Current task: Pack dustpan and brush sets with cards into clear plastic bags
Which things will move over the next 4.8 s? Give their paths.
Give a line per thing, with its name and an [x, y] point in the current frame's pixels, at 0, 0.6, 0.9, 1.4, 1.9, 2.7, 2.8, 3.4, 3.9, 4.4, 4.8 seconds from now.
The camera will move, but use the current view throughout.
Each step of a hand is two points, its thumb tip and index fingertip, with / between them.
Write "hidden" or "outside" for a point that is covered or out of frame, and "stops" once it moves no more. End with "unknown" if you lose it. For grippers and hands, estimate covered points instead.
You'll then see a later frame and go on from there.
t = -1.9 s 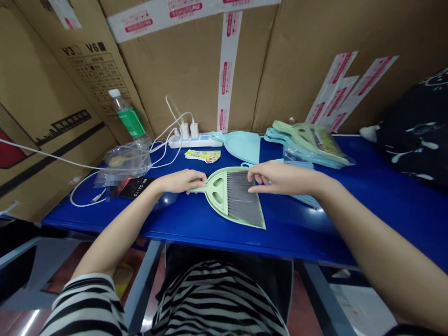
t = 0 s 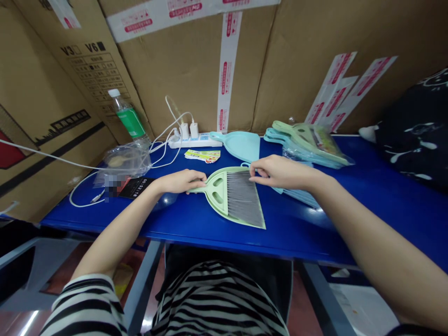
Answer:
right hand: [252, 181]/[255, 182] [254, 176]/[256, 180] [249, 184]/[251, 188] [251, 175]/[255, 178] [249, 185]/[252, 187] [257, 172]/[259, 176] [258, 172]/[260, 176] [250, 178]/[253, 181] [250, 169]/[253, 174] [246, 176]/[247, 181] [246, 177]/[246, 183]

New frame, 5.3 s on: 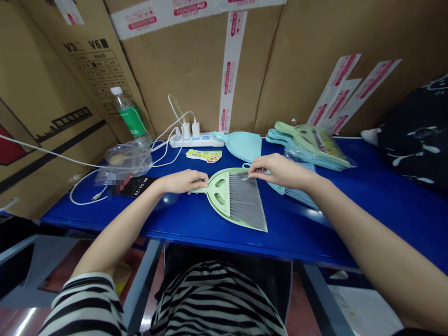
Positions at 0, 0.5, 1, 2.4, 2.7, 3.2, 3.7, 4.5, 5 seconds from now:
right hand: [248, 176]/[248, 182] [250, 173]/[251, 178] [249, 177]/[250, 183] [244, 179]/[243, 184] [244, 176]/[241, 182] [250, 169]/[244, 174] [256, 168]/[246, 173] [252, 177]/[250, 182] [249, 176]/[248, 182]

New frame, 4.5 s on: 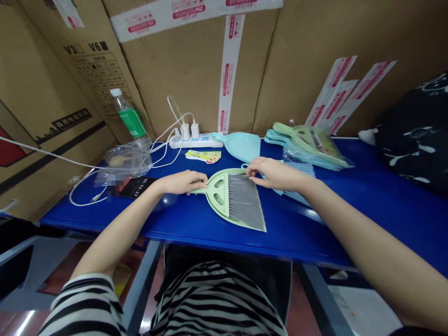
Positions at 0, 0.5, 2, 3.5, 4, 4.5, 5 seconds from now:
right hand: [251, 177]/[249, 183] [248, 176]/[247, 182] [254, 170]/[253, 176] [253, 173]/[256, 177] [267, 168]/[271, 173] [258, 182]/[274, 182] [256, 178]/[264, 180]

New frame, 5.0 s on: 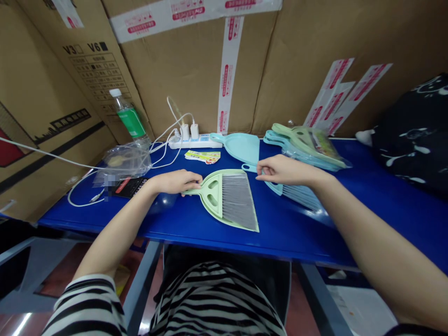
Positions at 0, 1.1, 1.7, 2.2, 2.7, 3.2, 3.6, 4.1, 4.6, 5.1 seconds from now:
yellow and white label card: [203, 157] [203, 157] [201, 158] [212, 160] [228, 181] [232, 189] [232, 189] [232, 190] [232, 193] [233, 197]
right hand: [255, 179]/[263, 181] [215, 188]/[216, 177] [218, 160]/[212, 161] [227, 162]/[226, 166] [234, 197]/[239, 201] [239, 202]/[237, 187] [242, 206]/[241, 198] [251, 201]/[247, 201] [235, 203]/[230, 182] [236, 200]/[231, 181]

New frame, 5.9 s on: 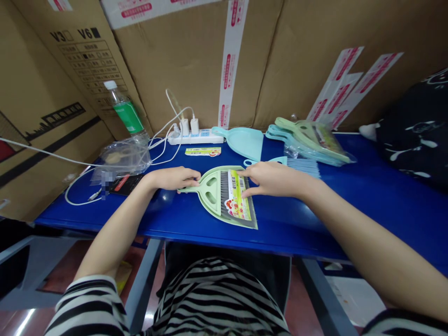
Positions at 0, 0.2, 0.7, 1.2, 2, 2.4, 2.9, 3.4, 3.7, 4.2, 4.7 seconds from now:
right hand: [238, 196]/[234, 179] [239, 189]/[235, 172] [252, 169]/[246, 165] [261, 167]/[252, 167] [237, 177]/[231, 173] [233, 188]/[228, 173] [234, 187]/[229, 174] [237, 179]/[233, 168] [236, 190]/[231, 178] [242, 170]/[236, 166] [242, 167]/[239, 170]

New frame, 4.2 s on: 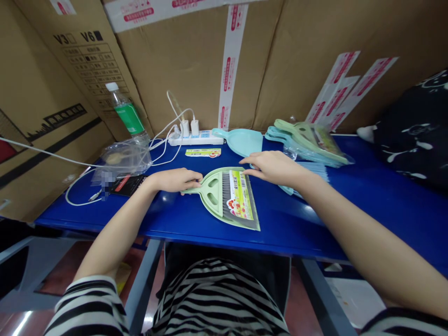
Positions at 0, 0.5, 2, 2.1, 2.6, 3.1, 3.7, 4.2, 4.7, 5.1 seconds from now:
left hand: [203, 187]/[191, 191] [205, 187]/[194, 191] [204, 188]/[195, 193] [205, 188]/[195, 193] [204, 188]/[195, 193] [204, 188]/[195, 193] [204, 188]/[194, 193] [197, 169]/[191, 176] [159, 156]/[159, 156] [160, 164]/[159, 163]
right hand: [242, 171]/[236, 167] [242, 168]/[239, 171] [248, 155]/[250, 164] [248, 155]/[252, 165] [250, 152]/[254, 161] [246, 162]/[252, 169] [254, 177]/[267, 176] [274, 178]/[271, 177] [256, 174]/[245, 173] [256, 171]/[247, 170]

